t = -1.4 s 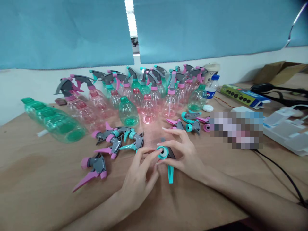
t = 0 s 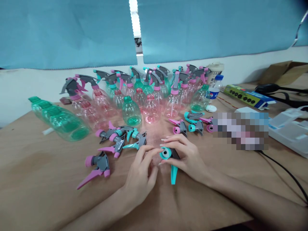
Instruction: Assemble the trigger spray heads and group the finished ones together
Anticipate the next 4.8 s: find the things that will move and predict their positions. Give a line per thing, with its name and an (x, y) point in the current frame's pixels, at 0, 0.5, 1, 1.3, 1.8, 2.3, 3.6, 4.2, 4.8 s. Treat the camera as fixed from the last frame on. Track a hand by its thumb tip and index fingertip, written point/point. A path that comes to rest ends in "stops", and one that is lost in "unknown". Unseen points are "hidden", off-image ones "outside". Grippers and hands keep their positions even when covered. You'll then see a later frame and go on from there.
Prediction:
left hand: (151, 164)/(163, 153) (160, 171)/(167, 153) (160, 165)/(165, 151) (162, 161)/(165, 151) (159, 156)/(163, 159) (161, 157)/(162, 160) (158, 159)/(167, 158) (159, 170)/(166, 164) (162, 174)/(165, 165)
right hand: (163, 160)/(162, 149) (166, 154)/(163, 145) (163, 157)/(163, 147) (164, 154)/(164, 144) (162, 161)/(161, 151) (162, 160)/(162, 151) (159, 169)/(161, 157) (160, 166)/(162, 157) (162, 168)/(161, 155)

